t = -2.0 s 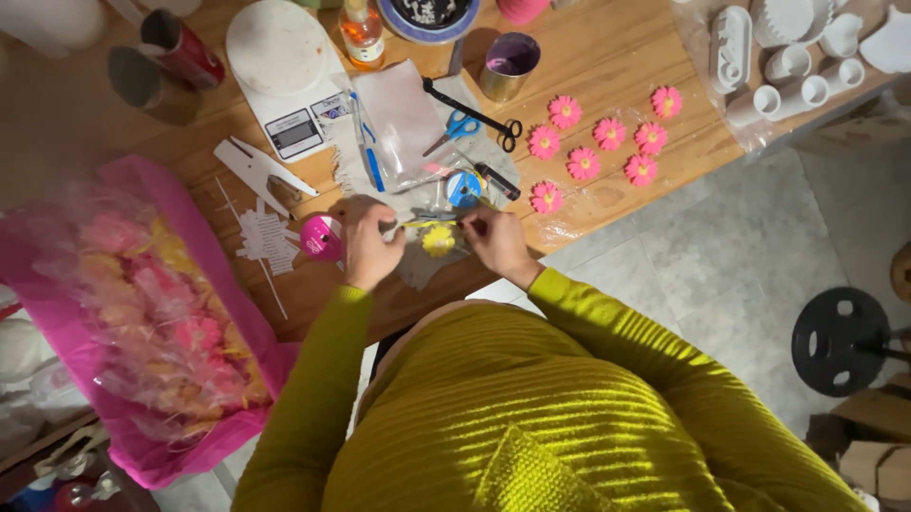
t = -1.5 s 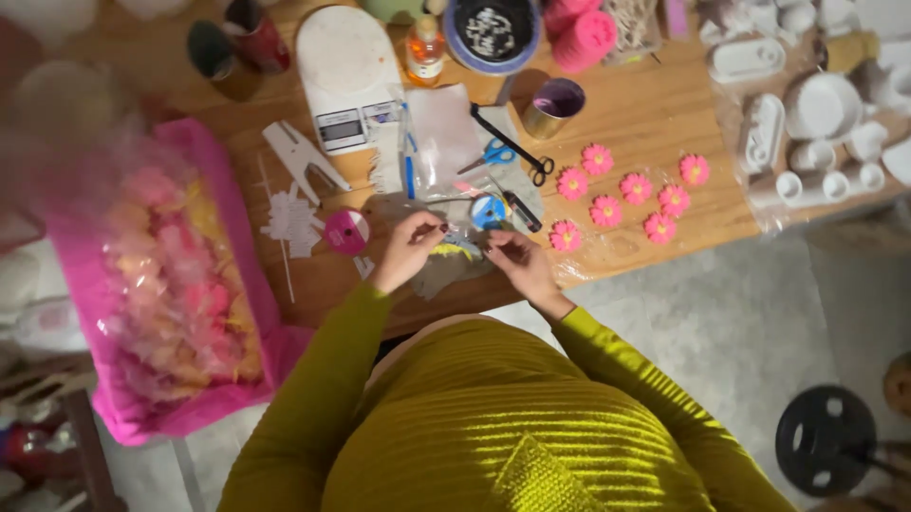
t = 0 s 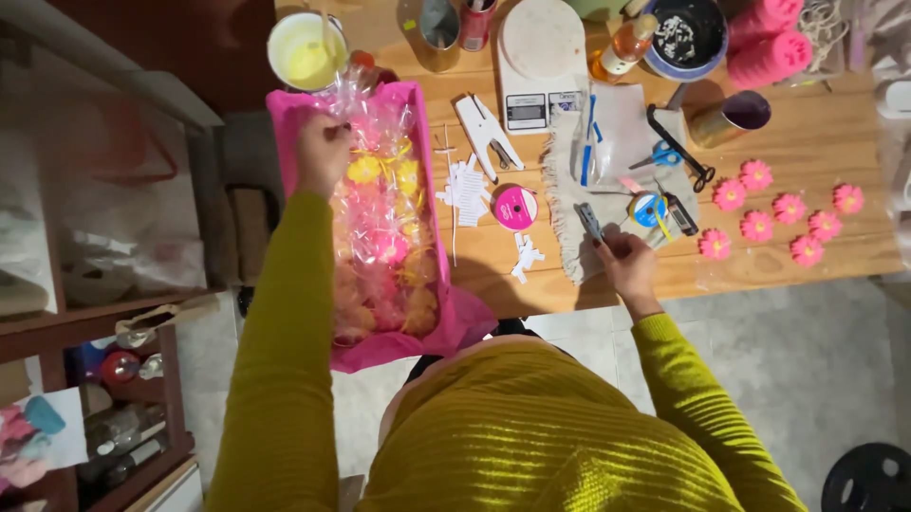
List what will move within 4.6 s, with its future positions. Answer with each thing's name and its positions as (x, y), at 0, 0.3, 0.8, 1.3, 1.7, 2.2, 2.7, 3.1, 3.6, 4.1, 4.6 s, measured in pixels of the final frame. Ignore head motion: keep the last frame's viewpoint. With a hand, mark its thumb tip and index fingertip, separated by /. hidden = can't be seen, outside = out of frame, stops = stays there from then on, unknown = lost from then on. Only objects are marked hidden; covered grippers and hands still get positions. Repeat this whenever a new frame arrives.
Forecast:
yellow flower candle in clear bag: (363, 166) (384, 163) stops
grey-blue clothespin: (589, 223) (599, 228) (643, 228) stops
black wick trimmer: (679, 148) (679, 148) (679, 148) (679, 148) (679, 148) (679, 148) (689, 148) (795, 177) (882, 286) stops
pink flower candle: (715, 245) (715, 245) (715, 245) (715, 245) (725, 248) (681, 244) (684, 211) (758, 197) (821, 218) (809, 226) (799, 223)
left hand: (346, 128)/(342, 124) (294, 110)/(288, 94) (476, 223)/(474, 205) (557, 217)/(555, 210) (587, 232)/(587, 217) (700, 231)/(708, 225) (727, 224)/(728, 180) (824, 219)/(849, 150) (888, 224)/outside (863, 263)/outside (847, 258)/(890, 195)
right hand: (598, 241)/(608, 240) (603, 249)/(617, 244) (645, 260)/(658, 256) (751, 277)/(754, 279) (742, 259)/(772, 237) (728, 261)/(746, 226) (735, 182)/(739, 169) (850, 224)/(858, 220) outside/(903, 324) outside/(888, 328) outside/(872, 324)

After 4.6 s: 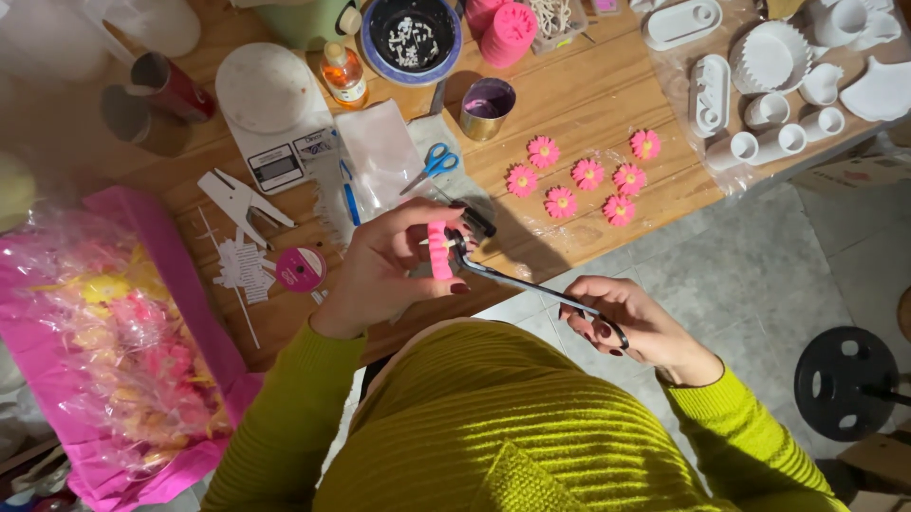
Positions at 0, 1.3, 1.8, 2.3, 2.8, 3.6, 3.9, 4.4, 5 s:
black wick trimmer: (531, 287) (525, 231) (507, 227) (504, 230) (510, 215) (510, 215) (498, 221) (513, 222) (529, 241)
pink flower candle: (440, 249) (413, 217) (394, 258) (485, 257) (526, 249) (532, 226) stops
pink flower candle: (619, 209) (619, 209) (619, 209) (619, 209) (619, 209) (457, 298) (396, 292) (383, 281) (378, 271)
left hand: (454, 288)/(459, 215) (431, 250)/(426, 185) (412, 273)/(400, 231) (498, 273)/(496, 236) (532, 265)/(541, 232) (441, 301)/(455, 279) (383, 299)/(387, 270) (372, 290)/(380, 259) (373, 276)/(379, 249)
right hand: (598, 341)/(564, 316) (572, 290)/(563, 285) (516, 263)/(526, 248) (533, 274)/(537, 262) (553, 243)/(587, 223) (488, 316)/(500, 259) (523, 273)/(525, 250) (542, 259)/(543, 240) (545, 298)/(543, 287)

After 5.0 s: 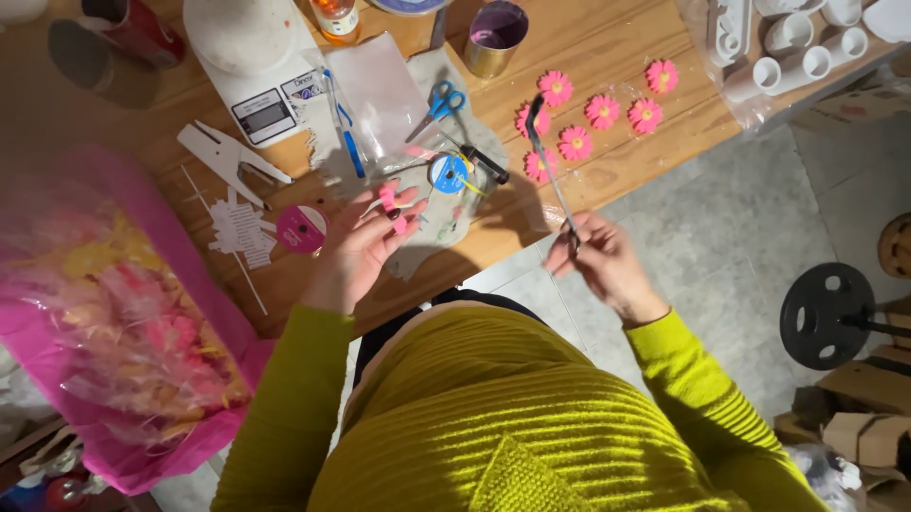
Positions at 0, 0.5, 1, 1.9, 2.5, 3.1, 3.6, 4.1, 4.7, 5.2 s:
black wick trimmer: (552, 179) (491, 269) (491, 264) (489, 266) (463, 233) (468, 221) (469, 211) stops
pink flower candle: (394, 209) (413, 214) (417, 224) (419, 222) (377, 200) (425, 223) (550, 215) (600, 185) stops
pink flower candle: (575, 142) (575, 142) (575, 142) (575, 142) (575, 142) (575, 142) (575, 142) (575, 142) (610, 145) (612, 135)
pink flower candle: (534, 121) (534, 121) (534, 121) (534, 121) (534, 121) (534, 121) (534, 121) (534, 121) (534, 121) (558, 121)
left hand: (389, 215)/(394, 186) (415, 238)/(419, 189) (421, 244)/(426, 201) (418, 245)/(424, 202) (381, 219)/(379, 182) (417, 237)/(424, 200) (512, 226)/(522, 199) (538, 178)/(540, 175) (588, 146)/(600, 136) (561, 133)/(575, 95)
right hand: (566, 239)/(563, 228) (526, 314)/(523, 298) (524, 302)/(528, 294) (525, 299)/(530, 298) (488, 268)/(500, 265) (497, 253)/(501, 221) (540, 234)/(562, 200) (601, 175)/(629, 149) (614, 167)/(612, 141) (605, 161)/(621, 123)

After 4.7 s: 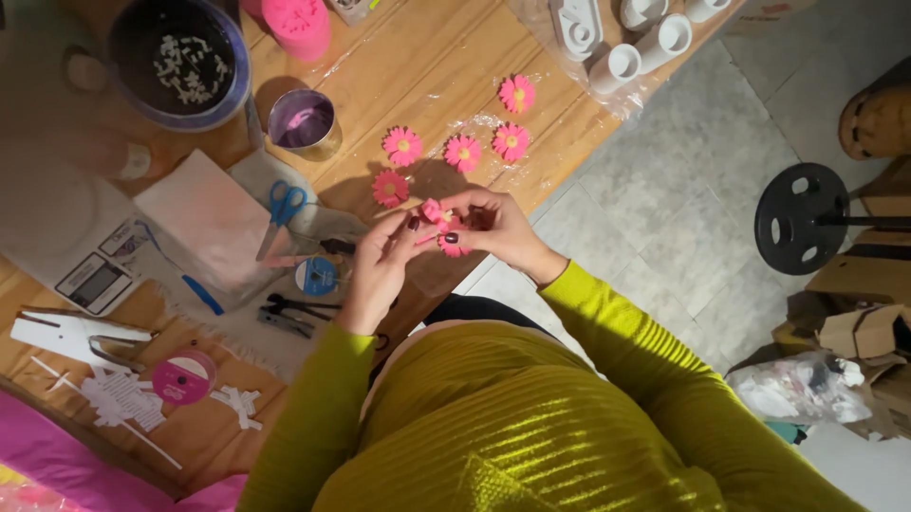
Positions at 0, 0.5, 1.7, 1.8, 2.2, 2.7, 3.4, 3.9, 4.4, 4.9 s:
pink flower candle: (438, 215) (452, 187) stops
pink flower candle: (390, 188) (396, 184) (409, 186) (409, 187) (406, 184) (404, 187) (406, 189) (410, 190) (409, 190) (396, 172)
left hand: (414, 226)/(425, 207) (395, 203)/(391, 163) (400, 204)/(388, 149) (398, 201)/(388, 151) (400, 198)/(388, 153) (406, 205)/(392, 166) (407, 208)/(397, 168) (409, 210)/(399, 171) (406, 206)/(400, 170) (401, 191)/(395, 167)
right hand: (452, 235)/(442, 206) (459, 211)/(461, 168) (484, 167)/(492, 105) (483, 168)/(490, 106) (482, 171)/(488, 115) (483, 171)/(487, 125) (519, 163)/(541, 124) (528, 150)/(561, 104) (536, 133)/(566, 88) (529, 119)/(553, 66)

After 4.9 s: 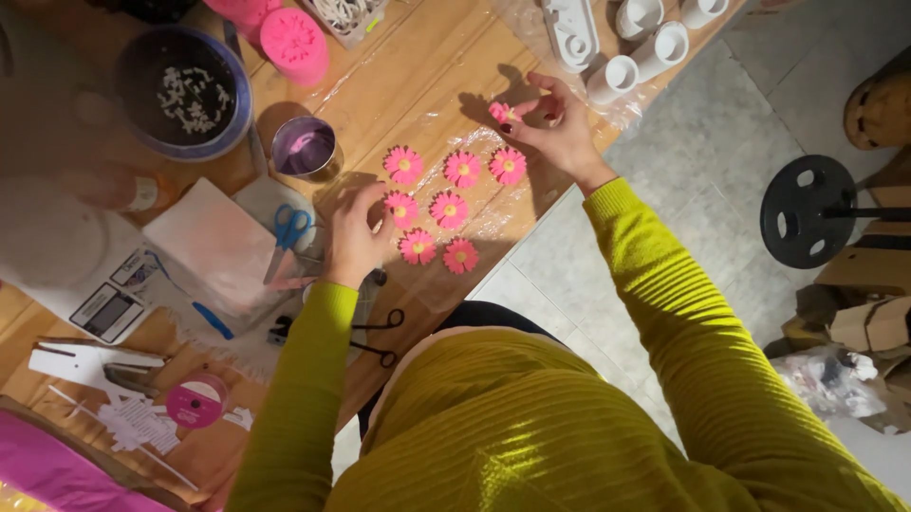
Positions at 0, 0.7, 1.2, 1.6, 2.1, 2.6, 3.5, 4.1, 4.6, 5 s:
pink flower candle: (504, 114) (479, 93) stops
pink flower candle: (403, 164) (405, 151) (397, 122) stops
clear cellophane bag: hidden hidden hidden hidden hidden (196, 246) (197, 236) (132, 341) (108, 467) outside
left hand: (390, 210)/(382, 186) (409, 162)/(392, 125) (364, 304)/(362, 295) (274, 470)/(273, 465) outside outside outside outside (60, 481)/(70, 458) outside/(36, 510)
right hand: (512, 129)/(531, 75) (519, 136)/(540, 82) (397, 217)/(394, 218) (238, 248)/(208, 239) (207, 275)/(176, 256) (203, 244)/(216, 250) (235, 236)/(219, 233) (143, 315)/(129, 308) (132, 446)/(121, 434) outside/(68, 486)

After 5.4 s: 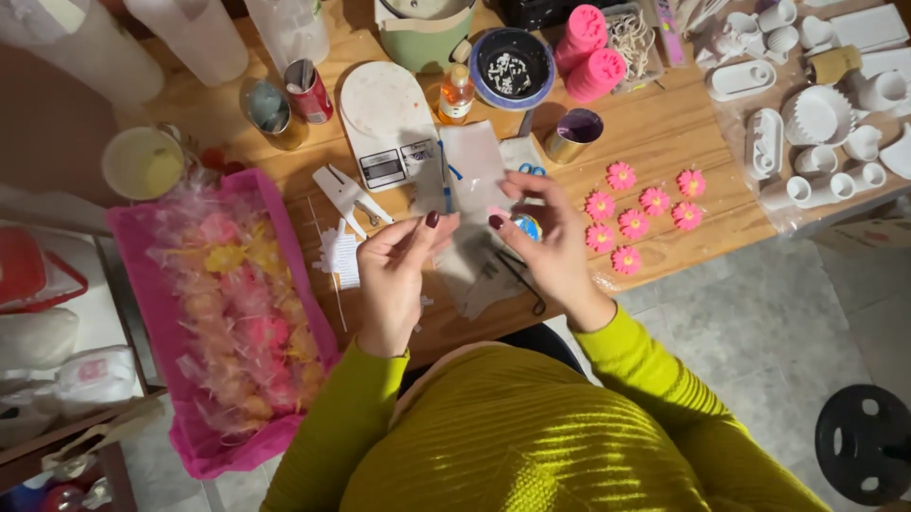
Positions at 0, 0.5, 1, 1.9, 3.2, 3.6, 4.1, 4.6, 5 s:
clear cellophane bag: (470, 239) (498, 227) (455, 251) (460, 288) (552, 256) (570, 255) (534, 252) (488, 276) (472, 280)
left hand: (427, 222)/(439, 215) (481, 279)/(482, 272) (402, 242)/(407, 237) (443, 301)/(451, 288) (522, 258)/(518, 246) (553, 277)/(529, 259) (492, 253)/(505, 236) (457, 261)/(431, 235) (447, 270)/(423, 226)
right hand: (496, 218)/(509, 185) (537, 175)/(535, 170) (506, 250)/(502, 248) (485, 264)/(460, 266) (583, 251)/(589, 248) (589, 243)/(582, 227) (555, 254)/(564, 224) (511, 268)/(513, 262) (490, 276)/(493, 267)

